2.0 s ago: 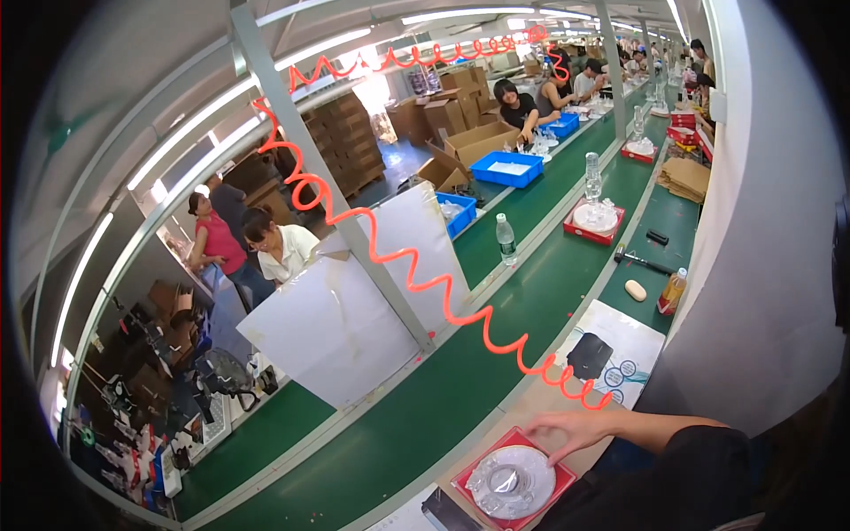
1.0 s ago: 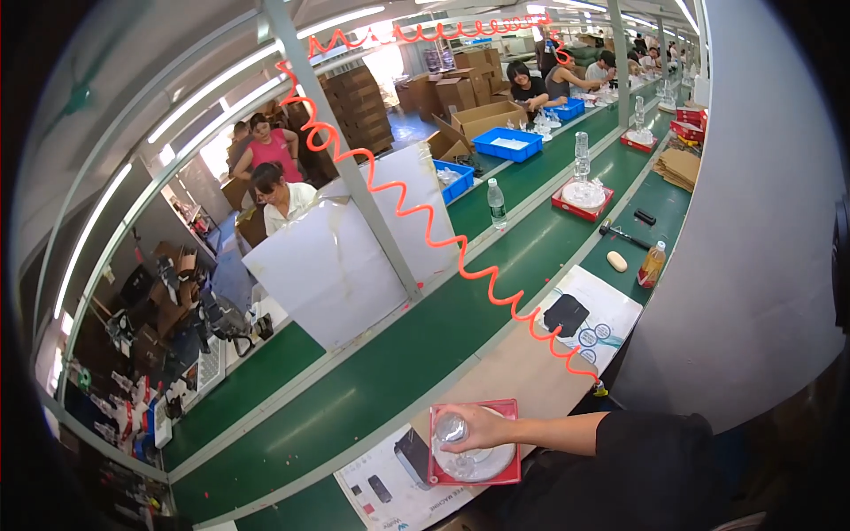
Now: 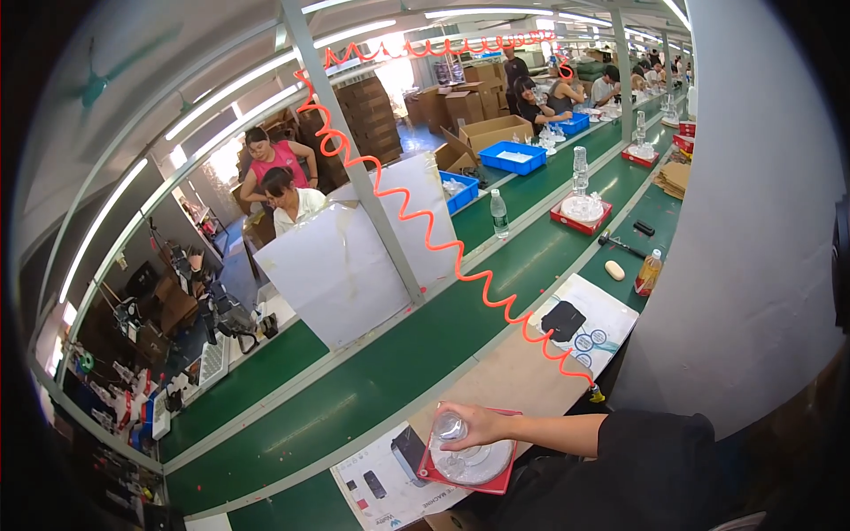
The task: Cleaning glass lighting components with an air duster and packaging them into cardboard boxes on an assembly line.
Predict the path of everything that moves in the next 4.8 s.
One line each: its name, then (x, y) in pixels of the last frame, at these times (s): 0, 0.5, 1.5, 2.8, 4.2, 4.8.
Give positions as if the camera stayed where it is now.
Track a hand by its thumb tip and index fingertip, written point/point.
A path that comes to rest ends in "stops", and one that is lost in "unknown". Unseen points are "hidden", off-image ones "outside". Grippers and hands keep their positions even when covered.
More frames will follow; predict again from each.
glass lighting component on red base: (467, 449) (387, 488) outside outside outside outside
open cardboard box: (445, 523) hidden hidden hidden outside outside
right hand: (443, 448)/(435, 419) (382, 467)/(364, 421) outside/(315, 517) outside/(291, 528) outside outside

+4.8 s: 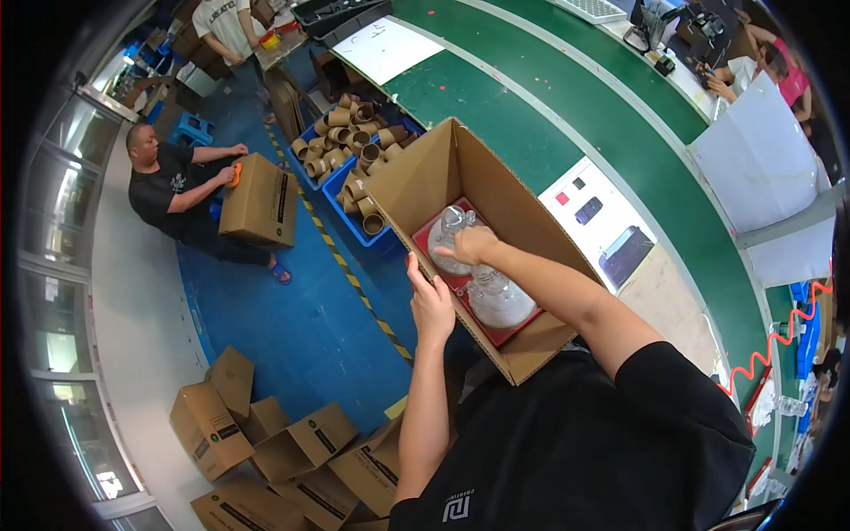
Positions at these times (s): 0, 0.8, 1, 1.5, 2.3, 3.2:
glass lighting component on red base: (499, 295) (502, 294) (507, 296) (543, 294) (543, 294) (446, 287)
glass lighting component on red base: (452, 239) (466, 242) (466, 242) (466, 242) (466, 242) (426, 253)
open cardboard box: (475, 250) (483, 243) (490, 242) (502, 261) (489, 283) (441, 268)
left hand: (434, 277)/(411, 254) (445, 282)/(415, 260) (419, 250)/(387, 230) (394, 163)/(379, 173) (404, 172)/(396, 158) (347, 249)/(346, 239)
right hand: (437, 253)/(467, 252) (498, 299)/(506, 295) (482, 310)/(487, 303) (561, 296)/(592, 270) (549, 295)/(579, 266) (535, 328)/(542, 320)

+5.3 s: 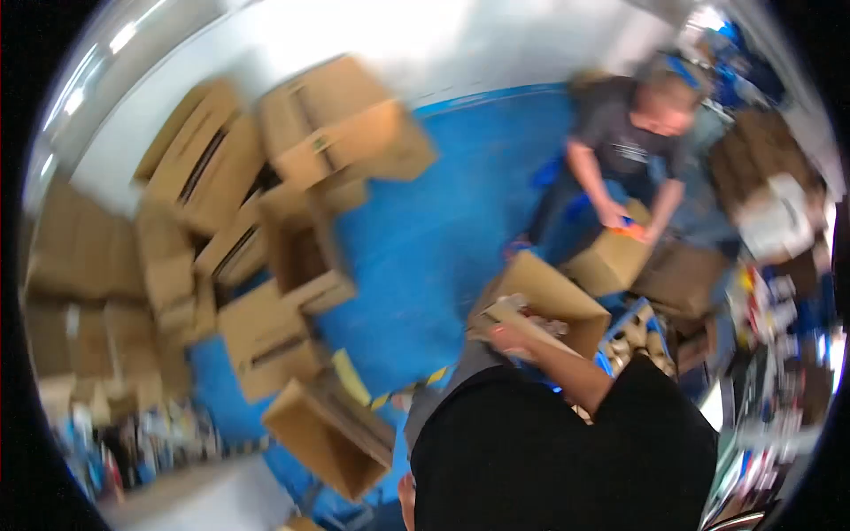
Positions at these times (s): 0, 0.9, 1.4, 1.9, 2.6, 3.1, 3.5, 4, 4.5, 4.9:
open cardboard box: (329, 435) (338, 415) (296, 491) outside outside outside outside outside outside (540, 524)
left hand: (415, 451)/(415, 447) (407, 426)/(400, 422) (375, 479)/(370, 472) (419, 498)/(421, 494) (571, 499)/(567, 502) outside outside outside (491, 529)/(520, 530) (476, 487)/(508, 487)
right hand: (505, 333)/(506, 330) (508, 328)/(501, 323) (353, 290)/(356, 292) (256, 480)/(263, 482) outside outside outside outside outside outside

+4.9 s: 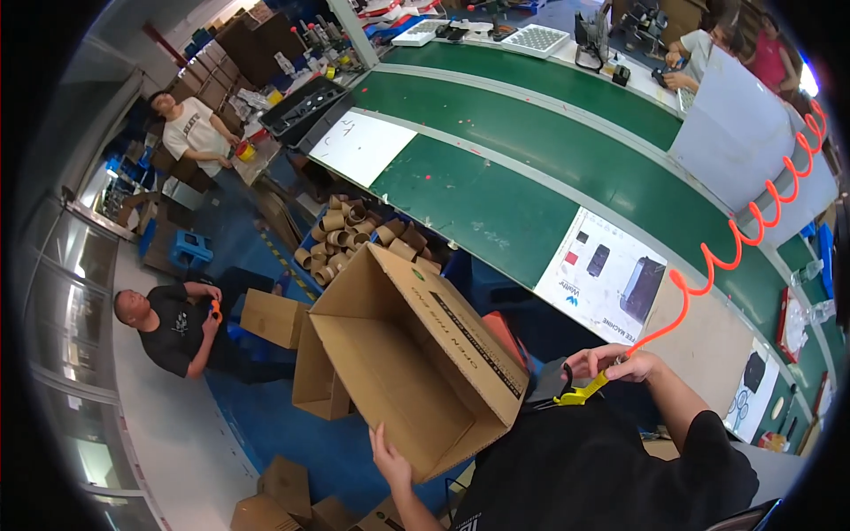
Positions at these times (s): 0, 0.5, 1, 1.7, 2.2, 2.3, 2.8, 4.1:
yellow air duster gun with coiled orange hose: (579, 393) (497, 202) (415, 194) (461, 222) (497, 192) (498, 186) (498, 242) (543, 237)
left hand: (390, 446)/(378, 421) (402, 450)/(389, 431) (412, 449)/(397, 431) (403, 447)/(388, 429) (402, 445)/(388, 428) (403, 445)/(388, 428) (403, 445)/(389, 427) (406, 437)/(388, 422)
right hand: (605, 380)/(597, 379) (507, 172)/(503, 176) (422, 175)/(420, 176) (478, 205)/(475, 204) (517, 180)/(515, 178) (518, 172)/(514, 170) (522, 228)/(518, 226) (570, 229)/(565, 227)

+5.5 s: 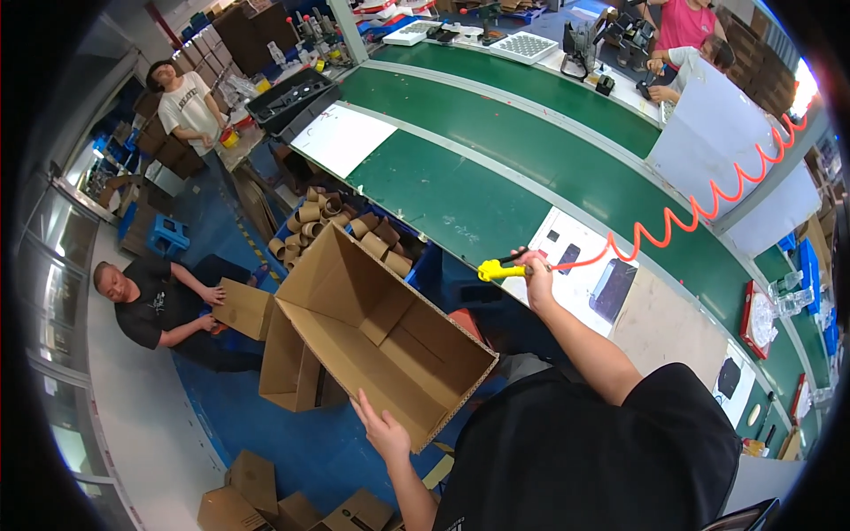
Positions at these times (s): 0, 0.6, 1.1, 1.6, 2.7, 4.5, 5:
open cardboard box: (379, 335) (379, 346) (400, 346) (417, 353) (541, 359) (617, 320) (617, 320)
yellow air duster gun with coiled orange hose: (498, 269) (538, 259) (588, 280) (584, 328) (627, 294) (681, 380) (699, 372)
left hand: (385, 413)/(359, 388) (375, 420)/(353, 396) (382, 415)/(359, 392) (374, 418)/(357, 400) (541, 390)/(537, 385) (621, 352)/(627, 346) (607, 356)/(607, 345)
right hand: (528, 258)/(522, 261) (567, 252)/(562, 253) (613, 277)/(608, 279) (600, 327)/(596, 330) (641, 295)/(636, 296) (692, 384)/(689, 386) (709, 383)/(706, 385)

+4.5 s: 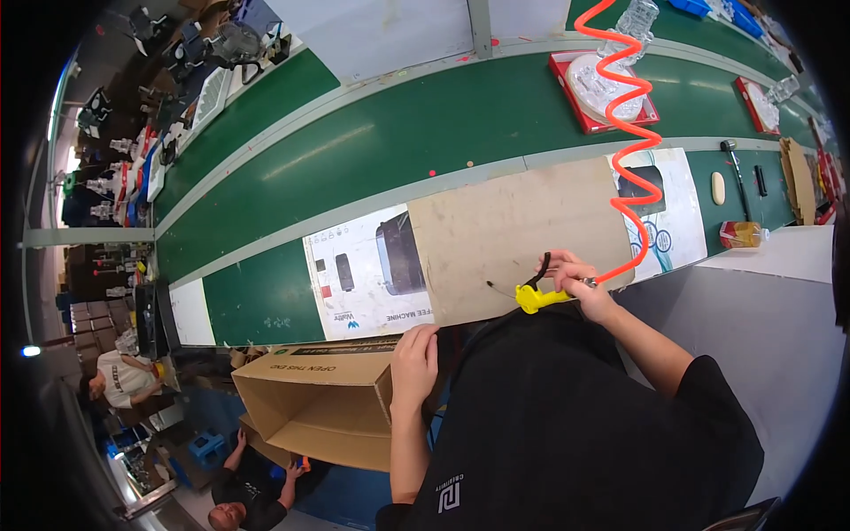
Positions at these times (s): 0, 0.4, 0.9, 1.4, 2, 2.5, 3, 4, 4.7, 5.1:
yellow air duster gun with coiled orange hose: (538, 297) (559, 269) (608, 258) (588, 294) (609, 292) (627, 269) (589, 282) (517, 293) (528, 283) (479, 285)
left hand: (429, 338)/(431, 327) (443, 326)/(438, 311) (453, 304)/(442, 282) (454, 310)/(447, 284) (455, 311)/(445, 284) (501, 324)/(504, 315) (492, 327)/(485, 328) (492, 323)/(489, 322) (474, 332)/(468, 332) (484, 292)/(461, 255)
right hand: (561, 286)/(556, 293) (585, 269)/(581, 275) (635, 259)/(631, 262) (610, 285)/(608, 289) (611, 282)/(607, 280) (610, 228)/(611, 241) (554, 266)/(546, 251) (474, 254)/(481, 257) (472, 252)/(473, 243) (466, 265)/(457, 263)

